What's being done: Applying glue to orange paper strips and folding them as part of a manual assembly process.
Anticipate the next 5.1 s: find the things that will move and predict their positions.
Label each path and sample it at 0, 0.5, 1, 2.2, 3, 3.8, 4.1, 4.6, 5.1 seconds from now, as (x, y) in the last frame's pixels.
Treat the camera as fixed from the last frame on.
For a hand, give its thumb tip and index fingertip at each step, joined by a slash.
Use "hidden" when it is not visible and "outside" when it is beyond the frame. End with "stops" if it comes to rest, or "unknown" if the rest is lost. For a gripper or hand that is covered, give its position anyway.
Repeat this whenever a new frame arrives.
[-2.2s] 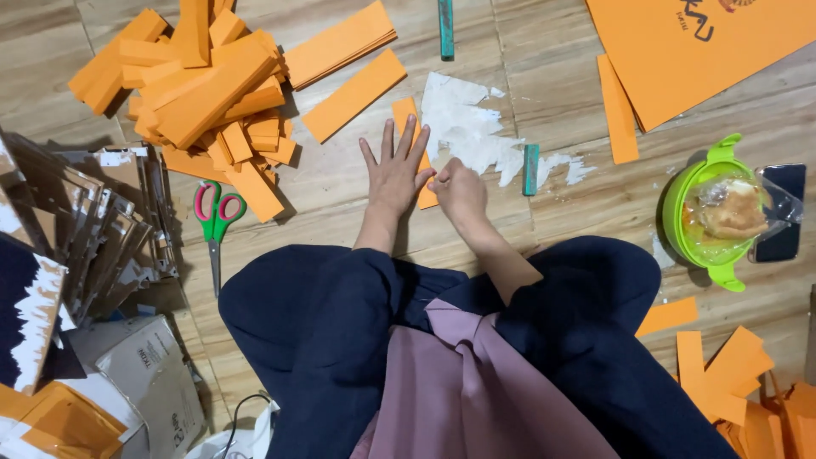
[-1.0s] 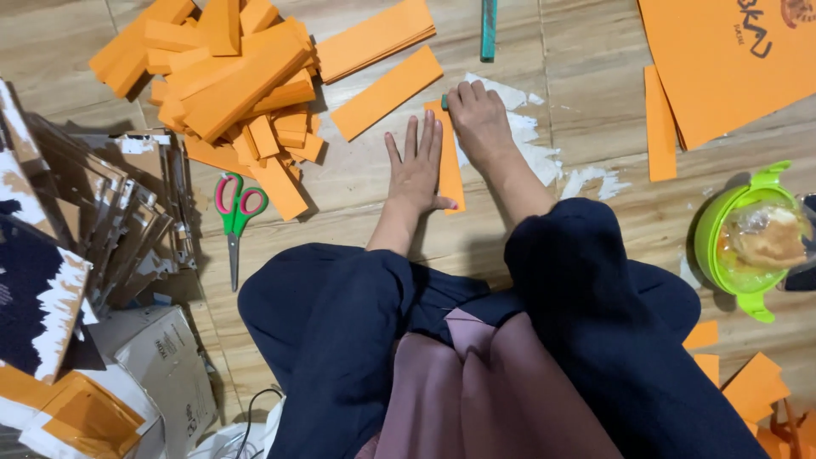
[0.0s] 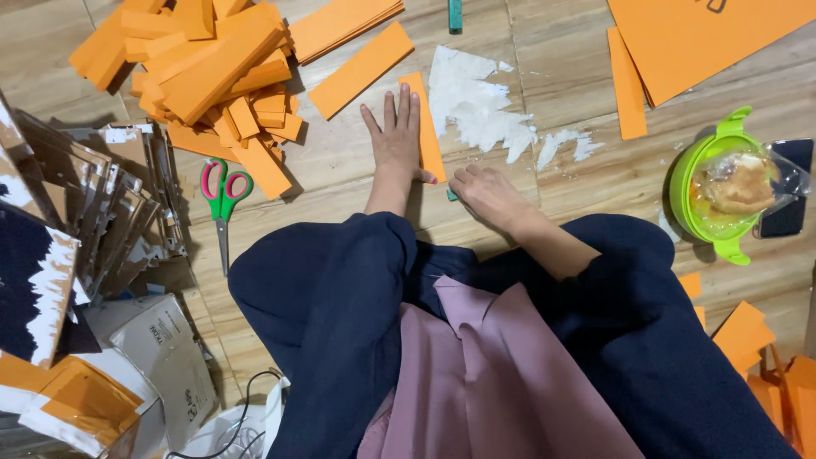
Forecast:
teal rectangular block tool: (462, 193) (438, 107) (429, 83) (606, 110) stops
orange paper strip: (423, 128) (415, 101) (412, 101) outside stops
orange paper strip: (361, 70) (361, 70) (361, 70) (361, 70) (366, 74) (367, 72) (430, 132) (431, 142) (439, 141)
left hand: (432, 183)/(411, 93) (433, 173)/(412, 88) (434, 176)/(414, 93) (340, 92)/(330, 67) (346, 109)/(341, 100) (323, 89)/(329, 87) (410, 138)/(414, 135) (410, 145)/(410, 147) (401, 153)/(396, 161)
right hand: (460, 193)/(461, 187) (434, 113)/(435, 110) (427, 95)/(433, 88) (489, 139)/(490, 109) (489, 134)/(486, 114) (488, 133)/(486, 113) (438, 140)/(441, 100) (447, 140)/(445, 137) (433, 145)/(446, 151)

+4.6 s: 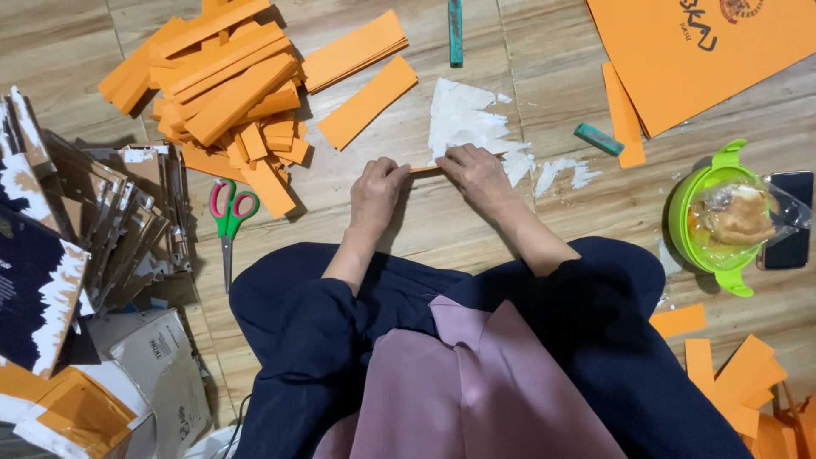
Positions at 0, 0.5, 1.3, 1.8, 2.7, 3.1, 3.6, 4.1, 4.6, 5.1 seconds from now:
orange paper strip: (427, 167) (435, 166) (430, 162) (430, 162) (432, 161) (433, 159) (434, 159) (437, 158) (438, 168) (442, 137)
left hand: (406, 170)/(406, 172) (398, 178)/(393, 186) (393, 182)/(392, 184) (395, 180)/(391, 178) (464, 212)/(453, 165) (463, 208)/(454, 161) (464, 209)/(454, 162) (454, 211)/(437, 161) (404, 192)/(400, 179) (432, 132)/(424, 101)
right hand: (441, 165)/(440, 162) (429, 170)/(442, 175) (431, 172)/(433, 170) (429, 171)/(434, 167) (471, 160)/(474, 158) (475, 154)/(478, 152) (511, 145)/(512, 140) (439, 203)/(466, 154) (455, 197)/(473, 160) (456, 181)/(452, 186)

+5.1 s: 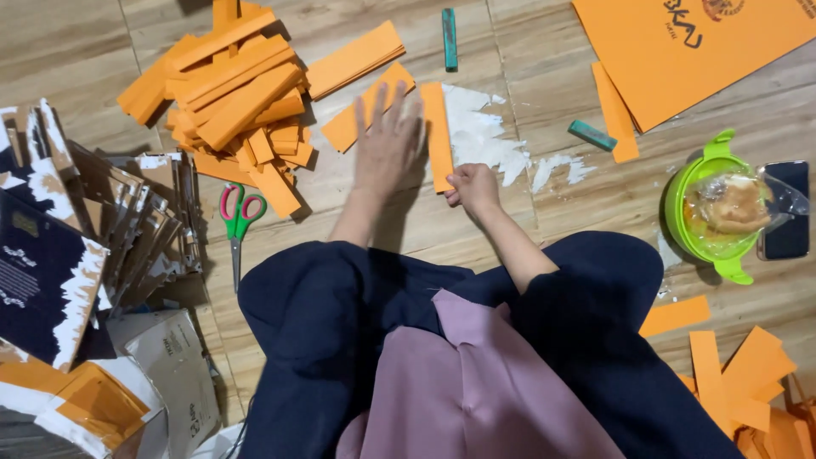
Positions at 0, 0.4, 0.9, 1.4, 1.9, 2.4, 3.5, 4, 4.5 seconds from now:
teal rectangular block tool: (593, 135) (593, 135) (487, 147) (441, 122) (438, 106) (460, 199) (510, 131) (536, 147) (536, 147)
orange paper strip: (437, 136) (426, 139) (431, 141) (429, 139) (431, 141) (429, 143) (429, 160) (246, 79) (246, 79)
left hand: (426, 129)/(417, 100) (442, 168)/(441, 133) (441, 184)/(434, 129) (438, 183)/(424, 122) (438, 189)/(425, 123) (436, 192)/(423, 126) (436, 152)/(434, 142) (325, 111)/(315, 74) (353, 134)/(344, 126)
right hand: (452, 178)/(448, 183) (470, 161)/(476, 164) (482, 154)/(477, 141) (437, 118)/(434, 113) (435, 110)/(435, 104) (459, 200)/(458, 199) (505, 141)/(512, 131) (461, 163)/(459, 136) (449, 161)/(447, 137)

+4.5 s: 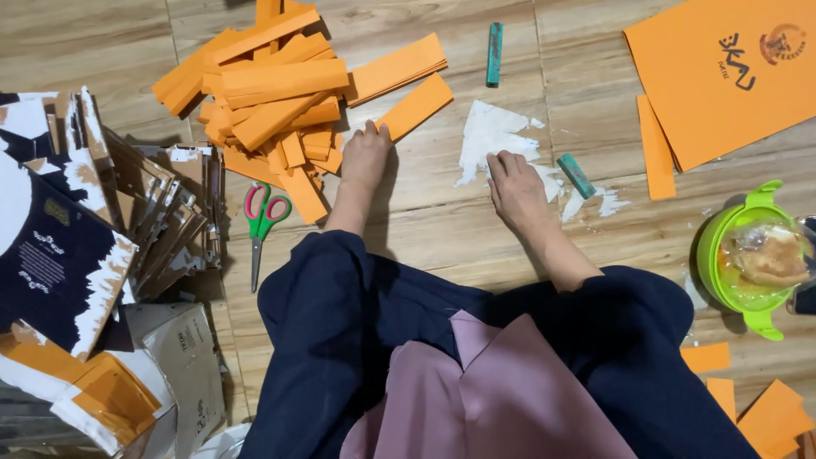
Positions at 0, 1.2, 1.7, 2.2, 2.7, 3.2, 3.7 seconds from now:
orange paper strip: (408, 111) (453, 179) (455, 169) (454, 172) (467, 185) (463, 177) (461, 177)
left hand: (387, 139)/(379, 131) (437, 181)/(434, 180) (435, 173)/(433, 180) (434, 168)/(429, 173) (431, 203)/(429, 205) (426, 192)/(423, 191) (431, 193)/(418, 189)
right hand: (488, 181)/(489, 156) (468, 176)/(463, 169) (466, 168)/(470, 166) (465, 163)/(475, 171) (460, 196)/(464, 198) (458, 186)/(464, 185) (463, 184)/(470, 182)

